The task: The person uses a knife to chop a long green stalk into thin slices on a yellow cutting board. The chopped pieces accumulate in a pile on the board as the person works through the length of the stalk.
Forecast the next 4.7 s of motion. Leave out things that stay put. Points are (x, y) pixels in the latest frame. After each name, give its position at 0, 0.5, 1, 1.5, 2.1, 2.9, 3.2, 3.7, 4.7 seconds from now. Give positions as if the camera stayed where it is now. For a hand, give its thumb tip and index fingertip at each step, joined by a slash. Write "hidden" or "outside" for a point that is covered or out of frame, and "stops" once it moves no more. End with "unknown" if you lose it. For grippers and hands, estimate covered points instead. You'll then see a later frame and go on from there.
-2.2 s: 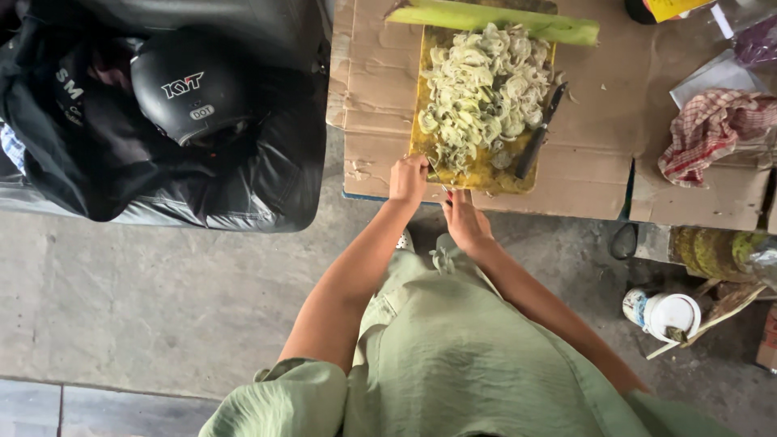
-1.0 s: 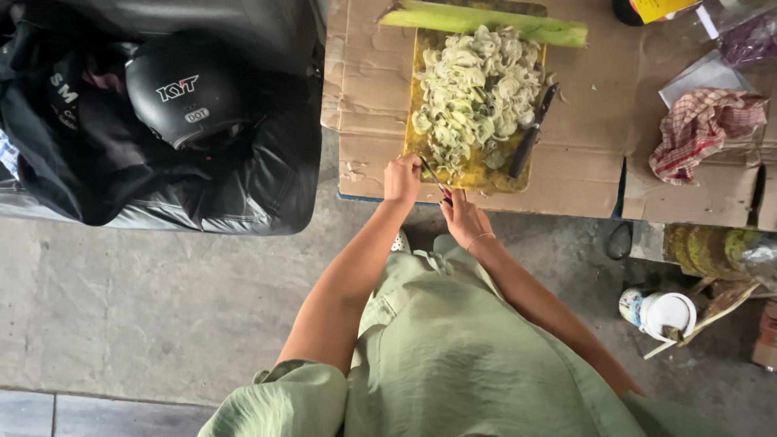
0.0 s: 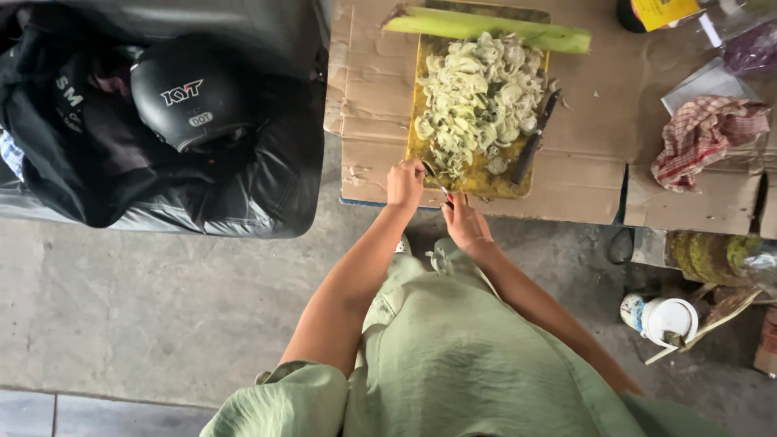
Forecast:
red-handled knife: (446, 193) (447, 192) (450, 196) (441, 192) (456, 201) (449, 195) (450, 198) (456, 203) (457, 205)
short green stalk stub: (426, 171) (427, 170) (426, 171) (425, 170) (425, 169) (425, 170) (425, 171) (429, 172) (407, 136)
left hand: (419, 170)/(421, 168) (419, 168)/(422, 167) (418, 169)/(421, 166) (419, 171)/(421, 169) (419, 169)/(420, 166) (417, 170)/(419, 166) (418, 169)/(420, 165) (419, 166)/(423, 165) (412, 150)/(400, 122)
right hand: (445, 206)/(453, 196) (446, 206)/(454, 200) (449, 211)/(458, 203) (441, 206)/(448, 195) (455, 213)/(463, 205) (448, 209)/(457, 204) (445, 210)/(453, 202) (454, 214)/(463, 206) (461, 217)/(465, 208)

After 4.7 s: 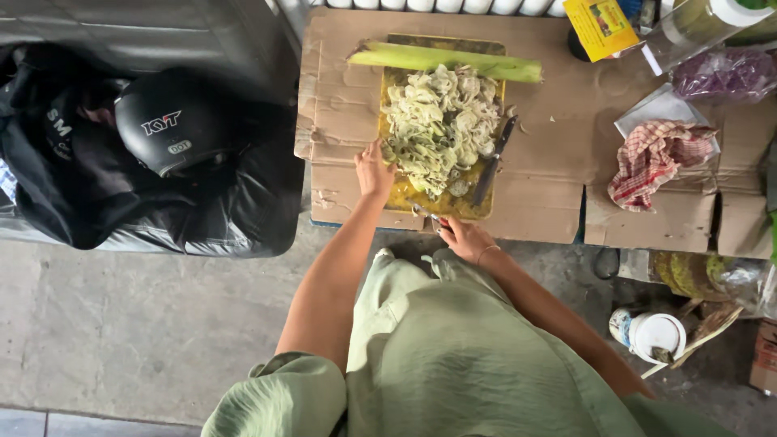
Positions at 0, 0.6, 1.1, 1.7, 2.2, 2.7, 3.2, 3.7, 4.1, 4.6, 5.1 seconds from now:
red-handled knife: (437, 220) (433, 215) (430, 207) (417, 210) (418, 214) (417, 218) (412, 215) (429, 210) stops
short green stalk stub: (387, 153) (378, 163) (385, 185) (386, 186) (387, 187) (388, 189) (391, 191) (398, 186) (401, 179) stops
left hand: (392, 167)/(380, 140) (382, 167)/(373, 153) (386, 196)/(381, 178) (386, 197)/(385, 181) (395, 204)/(385, 181) (390, 200)/(388, 190) (388, 204)/(389, 190) (401, 201)/(399, 183) (399, 198)/(402, 180) (400, 194)/(406, 183) (397, 186)/(399, 185)
right hand: (441, 232)/(446, 222) (436, 227)/(442, 220) (434, 220)/(439, 219) (420, 222)/(426, 216) (418, 224)/(427, 219) (416, 229)/(426, 223) (411, 223)/(419, 216) (430, 220)/(438, 216) stops

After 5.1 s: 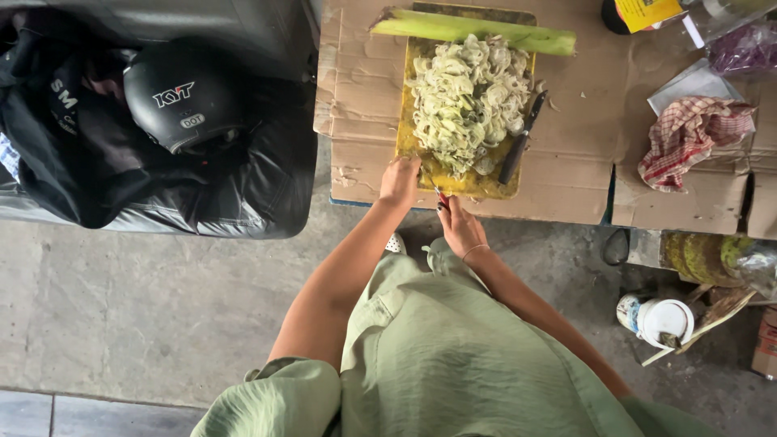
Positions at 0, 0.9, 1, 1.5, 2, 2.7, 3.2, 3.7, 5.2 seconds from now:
left hand: (411, 173)/(413, 172) (414, 178)/(417, 176) (414, 176)/(419, 172) (419, 178)/(423, 172) (418, 179)/(417, 177) (418, 179)/(422, 170) (415, 177)/(419, 171) (418, 176)/(419, 175) (421, 171)/(422, 157)

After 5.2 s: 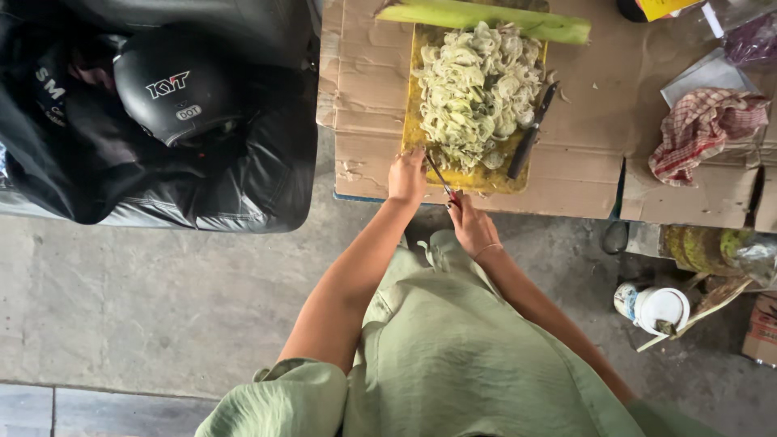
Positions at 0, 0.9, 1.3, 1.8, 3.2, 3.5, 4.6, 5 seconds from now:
red-handled knife: (450, 193) (451, 200) (461, 206) (448, 188) (445, 189) (441, 180) (439, 182) (448, 192)
right hand: (451, 207)/(460, 204) (450, 210)/(458, 205) (461, 219)/(468, 217) (447, 198)/(456, 198) (443, 200)/(452, 198) (436, 190)/(448, 187) (433, 190)/(444, 189) (449, 203)/(452, 200)

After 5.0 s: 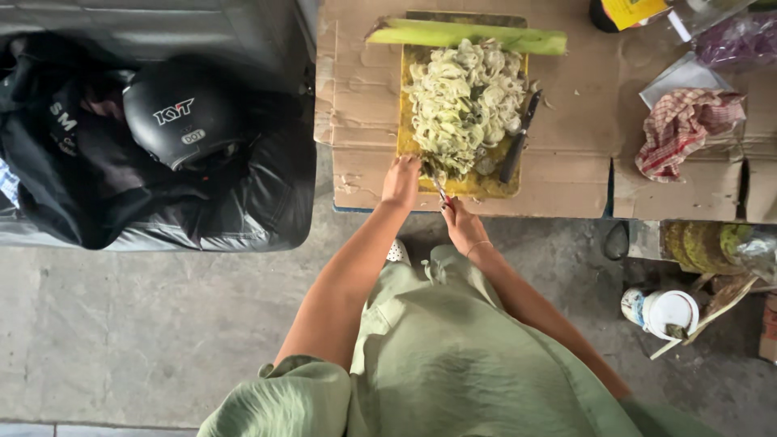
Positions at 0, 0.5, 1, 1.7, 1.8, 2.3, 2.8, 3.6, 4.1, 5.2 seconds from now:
right hand: (445, 207)/(448, 204) (441, 206)/(450, 205) (436, 204)/(444, 203) (439, 205)/(447, 205) (433, 201)/(439, 198) (442, 204)/(447, 204) (431, 200)/(439, 196) (432, 199)/(438, 192) (444, 211)/(451, 205) (437, 211)/(445, 210)

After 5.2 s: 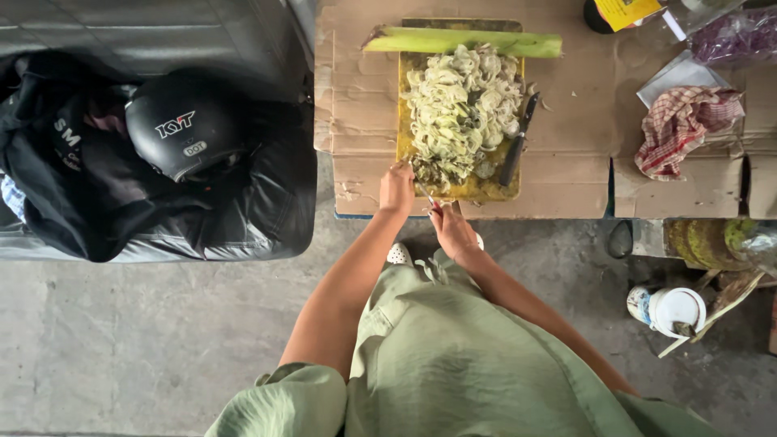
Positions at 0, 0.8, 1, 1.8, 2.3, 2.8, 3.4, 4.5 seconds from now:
red-handled knife: (433, 205) (479, 187) (480, 187) (489, 209) (534, 185) (509, 198) (490, 248) (490, 248)
long green stalk: (463, 41) (463, 41) (463, 41) (463, 41) (463, 41) (463, 41) (426, 126) (380, 181)
left hand: (408, 179)/(412, 177) (445, 206)/(479, 177) (442, 203)/(476, 171) (422, 193)/(466, 154) (445, 194)/(448, 153) (417, 209)/(416, 179) (380, 244)/(378, 220) (365, 201)/(362, 171)
right hand: (433, 214)/(441, 212) (473, 197)/(485, 189) (478, 199)/(491, 188) (492, 198)/(480, 190) (527, 197)/(538, 182) (504, 188)/(514, 169) (493, 155)/(482, 125) (508, 162)/(527, 143)

